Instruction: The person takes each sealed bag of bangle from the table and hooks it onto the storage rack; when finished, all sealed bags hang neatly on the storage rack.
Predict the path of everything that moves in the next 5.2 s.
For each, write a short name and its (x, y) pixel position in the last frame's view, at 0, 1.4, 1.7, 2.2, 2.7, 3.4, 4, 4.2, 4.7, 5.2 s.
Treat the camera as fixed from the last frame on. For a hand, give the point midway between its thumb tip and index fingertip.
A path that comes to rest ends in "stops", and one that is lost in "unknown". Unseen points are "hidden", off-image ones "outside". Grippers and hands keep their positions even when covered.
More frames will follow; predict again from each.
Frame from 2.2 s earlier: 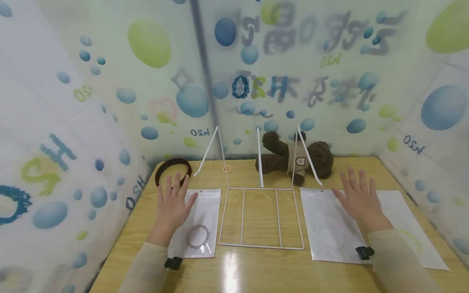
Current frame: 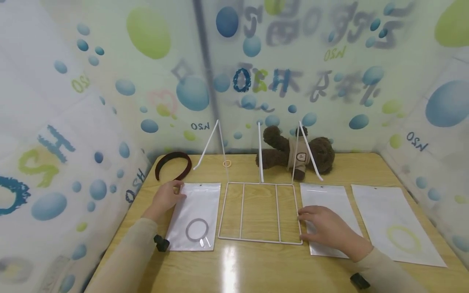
sealed bag with purple bangle: (195, 216) (194, 216) (194, 217) (195, 213) (198, 212) (196, 201) (193, 195) (192, 193) (189, 192) (199, 175)
left hand: (180, 190) (177, 182) (175, 182) (173, 178) (172, 178) (167, 173) (157, 163) (156, 161) (157, 157) (169, 149)

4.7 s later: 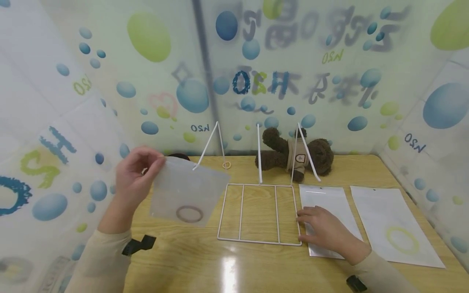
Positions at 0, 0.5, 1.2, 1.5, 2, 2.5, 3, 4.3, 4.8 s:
sealed bag with purple bangle: (188, 192) (199, 176) (206, 166) stops
left hand: (157, 158) (169, 150) (175, 142) (173, 144) (166, 163) (194, 198) (210, 222) (218, 230) (218, 230)
right hand: (295, 230) (295, 229) (295, 230) (295, 230) (294, 230) (294, 229) (295, 230) (311, 210) (327, 194)

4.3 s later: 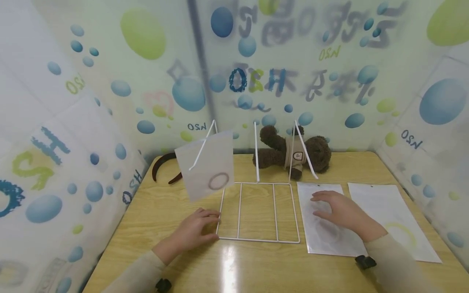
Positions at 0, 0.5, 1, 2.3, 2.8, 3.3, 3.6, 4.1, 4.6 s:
right hand: (309, 208) (325, 191) (330, 189) (336, 187) (336, 188) (337, 190) (340, 189) (344, 191) (344, 202)

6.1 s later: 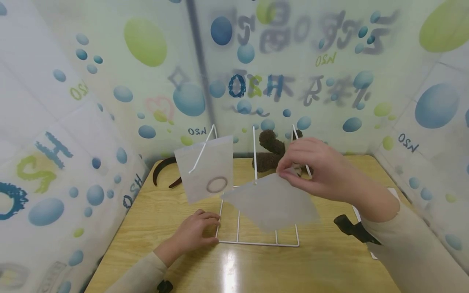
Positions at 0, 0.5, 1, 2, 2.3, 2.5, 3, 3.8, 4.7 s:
sealed bag with white bangle: (273, 202) (274, 197) (270, 184) (259, 175) stops
right hand: (276, 176) (277, 169) (275, 157) (291, 146) (319, 149) (332, 156) (357, 174) (375, 187) (380, 192)

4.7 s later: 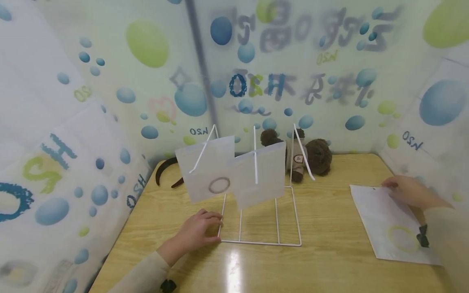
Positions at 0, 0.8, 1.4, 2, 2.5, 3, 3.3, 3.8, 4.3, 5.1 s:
sealed bag with yellow bangle: (392, 225) (392, 224) (390, 224) (386, 224) (380, 223) (365, 218) (353, 216) (342, 212) (333, 212) (317, 205)
right hand: (384, 191) (381, 189) (381, 188) (379, 187) (380, 187) (378, 185) (369, 187) (358, 193) (342, 189) (329, 181)

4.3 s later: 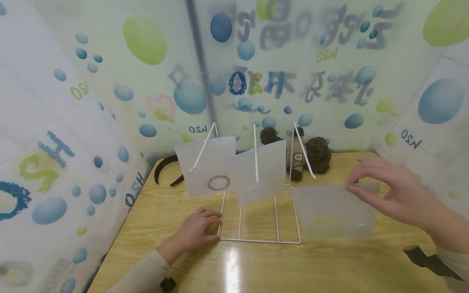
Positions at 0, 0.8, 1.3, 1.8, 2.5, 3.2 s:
sealed bag with yellow bangle: (336, 210) (319, 204) (317, 197) (310, 185) (301, 172) (301, 174)
right hand: (343, 188) (330, 180) (324, 171) (319, 161) (315, 150) (340, 152)

